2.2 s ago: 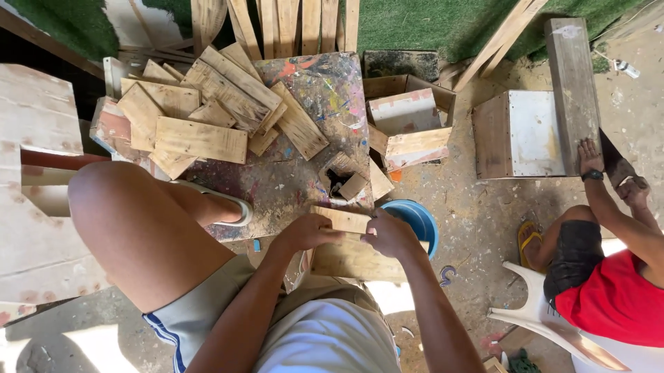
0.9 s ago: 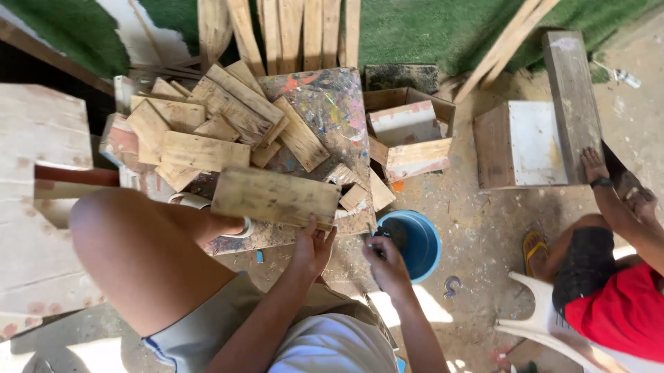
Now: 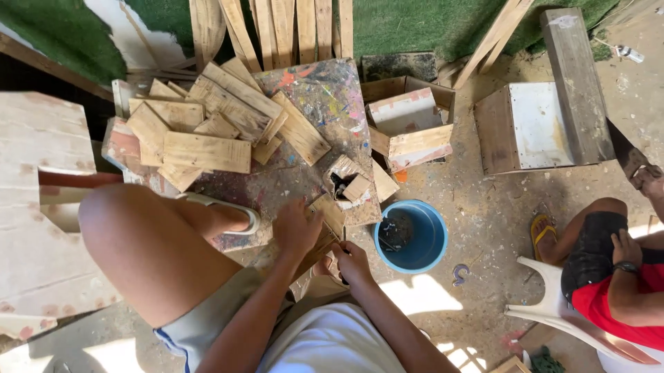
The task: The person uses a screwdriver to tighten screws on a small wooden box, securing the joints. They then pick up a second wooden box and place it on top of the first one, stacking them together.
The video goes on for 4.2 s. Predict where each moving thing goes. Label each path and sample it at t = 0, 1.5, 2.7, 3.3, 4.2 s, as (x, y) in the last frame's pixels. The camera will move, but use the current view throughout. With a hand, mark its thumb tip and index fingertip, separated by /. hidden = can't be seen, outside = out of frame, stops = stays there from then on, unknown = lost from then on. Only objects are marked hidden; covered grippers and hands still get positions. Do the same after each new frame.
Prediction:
joined wooden plank frame: (316, 236) (299, 231) (321, 259) (320, 261) (298, 254)
black-handled screwdriver: (343, 247) (341, 295) (381, 276) (379, 279) (390, 244)
left hand: (321, 210)/(303, 208) (269, 177)/(265, 198) (287, 215)/(291, 238) (286, 213)/(294, 233) (309, 208)/(300, 213)
right hand: (335, 244)/(332, 249) (330, 266)/(335, 280) (368, 282)/(378, 292) (367, 283)/(365, 287) (391, 266)/(388, 230)

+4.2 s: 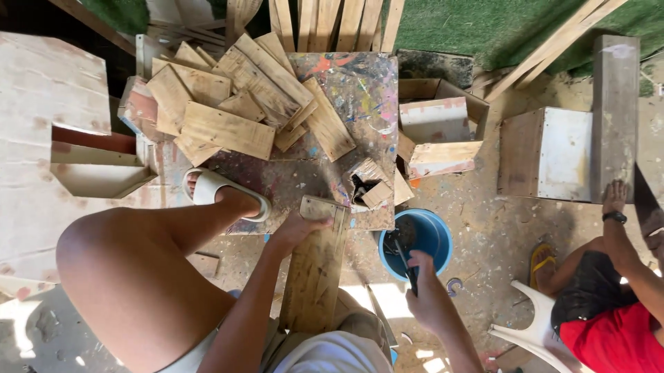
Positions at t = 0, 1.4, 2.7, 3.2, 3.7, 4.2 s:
joined wooden plank frame: (314, 264) (324, 268) (336, 263) (335, 265) (332, 259) (328, 250)
black-handled screwdriver: (410, 269) (371, 234) (388, 240) (398, 249) (391, 243) (392, 252)
left hand: (334, 220)/(320, 218) (349, 237)/(341, 246) (371, 243)/(361, 246) (368, 240)/(357, 245) (370, 246)/(358, 251) (367, 235)/(356, 240)
right hand: (408, 292)/(410, 254) (375, 245)/(376, 235) (406, 252)/(402, 251) (401, 260)/(405, 256) (400, 256)/(407, 254) (388, 240)/(388, 260)

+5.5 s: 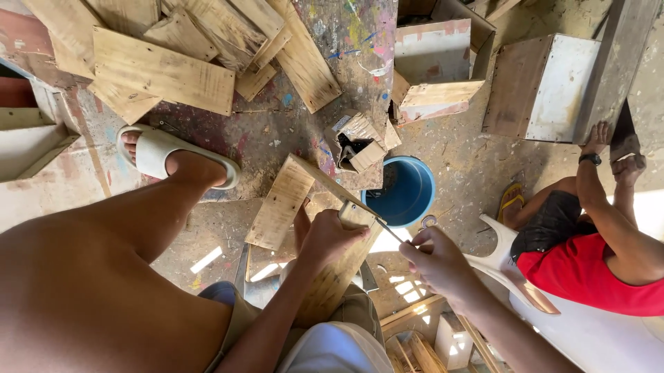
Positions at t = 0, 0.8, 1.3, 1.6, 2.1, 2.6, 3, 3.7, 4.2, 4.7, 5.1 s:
black-handled screwdriver: (405, 242) (407, 253) (410, 253) (414, 246) (412, 252) (409, 256) (411, 270) (412, 246) (415, 253) stops
left hand: (368, 233)/(366, 229) (376, 233)/(358, 241) (372, 234)/(370, 230) (375, 237)/(371, 228) (380, 241)/(365, 241) (372, 246)/(358, 254) (375, 239)/(360, 229) (372, 240)/(371, 238) (374, 240)/(363, 244) (377, 241)/(373, 238) (375, 246)/(355, 255)
right hand: (401, 248)/(413, 250) (401, 255)/(411, 258) (421, 264)/(415, 256) (415, 261)/(424, 250) (411, 258)/(424, 267) (416, 254)/(415, 276) (405, 265)/(409, 273) (421, 257)/(424, 252) (417, 261)/(414, 266) (410, 259)/(416, 270) (413, 254)/(426, 275)

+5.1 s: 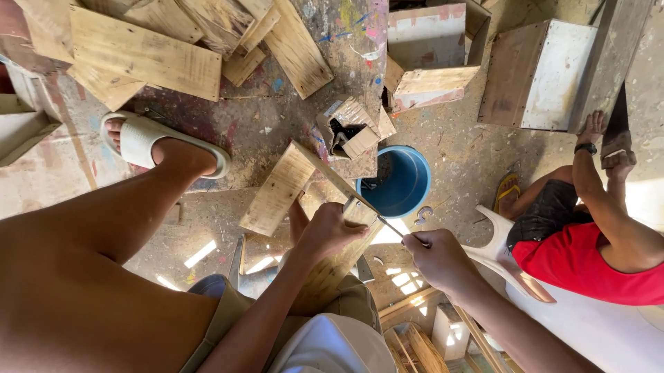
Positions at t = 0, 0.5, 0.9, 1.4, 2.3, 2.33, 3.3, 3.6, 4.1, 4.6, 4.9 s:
joined wooden plank frame: (326, 234) (320, 228) (326, 222) (323, 222) (400, 294) (400, 301) (343, 273) (326, 264) (306, 252) (310, 235) (315, 232)
black-handled screwdriver: (405, 237) (396, 250) (389, 252) (390, 239) (460, 283) (461, 286) (411, 264) (380, 224) (370, 228) (373, 212) (370, 207)
left hand: (366, 232)/(345, 241) (353, 238)/(339, 240) (361, 228)/(332, 186) (348, 220)/(344, 216) outside outside (367, 294)/(349, 237) (345, 238)/(326, 204) (310, 205)/(299, 191) (317, 191)/(312, 187) (331, 191)/(315, 185)
right hand: (405, 238)/(417, 258) (401, 248)/(398, 267) (397, 251)/(379, 264) (389, 248)/(387, 260) (423, 301)/(413, 298) (423, 304)/(416, 306) (402, 265)/(395, 282) (364, 240)/(362, 240) (368, 246)/(372, 213) (373, 224)/(373, 198) (373, 216)/(366, 192)

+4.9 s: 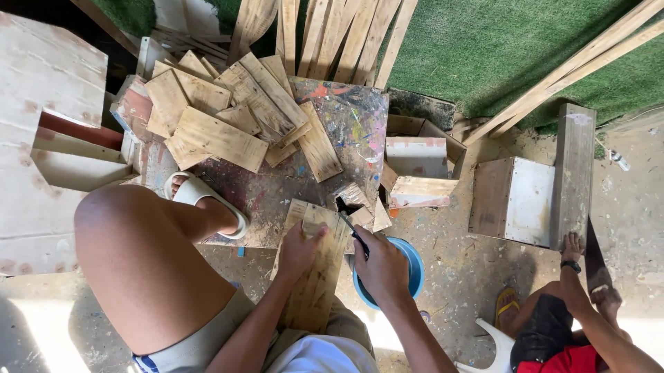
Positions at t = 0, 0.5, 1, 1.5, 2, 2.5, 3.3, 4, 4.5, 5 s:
joined wooden plank frame: (313, 264) (315, 260) (317, 261) (316, 260) (318, 252) (318, 249) (309, 242) (313, 241) (308, 241) (301, 236)
black-handled screwdriver: (357, 237) (366, 227) (376, 216) (364, 222) (377, 236) (378, 225) (372, 232) (374, 230) (371, 234) (360, 243)
left hand: (331, 230)/(319, 229) (338, 228)/(325, 228) (341, 234)/(329, 232) (340, 231)/(326, 228) (344, 237)/(332, 237) (344, 238)/(331, 239) (338, 227)/(328, 237) (338, 233)/(323, 230) (337, 238)/(324, 234) (312, 210)/(321, 232)
right hand: (358, 242)/(356, 227) (371, 241)/(361, 234) (382, 219)/(376, 215) (384, 228)/(376, 226) (398, 241)/(390, 235) (385, 228)/(391, 241) (386, 243)/(387, 230) (375, 226)/(380, 245) (375, 236)/(388, 254) (363, 237)/(357, 258)

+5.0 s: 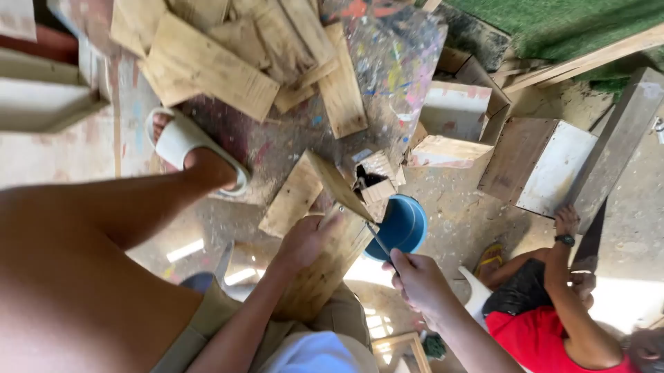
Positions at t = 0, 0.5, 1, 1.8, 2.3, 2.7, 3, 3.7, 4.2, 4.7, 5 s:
joined wooden plank frame: (320, 238) (349, 231) (357, 266) (363, 249) (351, 252) (357, 243) (359, 242) (353, 242) (364, 244) stops
black-handled screwdriver: (389, 255) (405, 304) (381, 330) (376, 283) (376, 276) (392, 282) (389, 278) (396, 286) (399, 291) (394, 280) (394, 278)
left hand: (337, 211)/(342, 230) (354, 214)/(348, 205) (321, 251)/(319, 253) (339, 220)/(345, 243) (336, 221)/(330, 246) (347, 221)/(337, 245) (348, 220)/(337, 247) (347, 222)/(338, 241) (348, 221)/(341, 242) stops
right hand: (395, 249)/(383, 271) (406, 310)/(400, 328) (381, 339)/(383, 349) (375, 294)/(383, 297) (377, 274)/(377, 298) (390, 296)/(404, 298) (386, 289)/(396, 294) (394, 270)/(392, 292) (392, 286)/(396, 288) (391, 283)/(402, 291) (394, 280)/(404, 301)

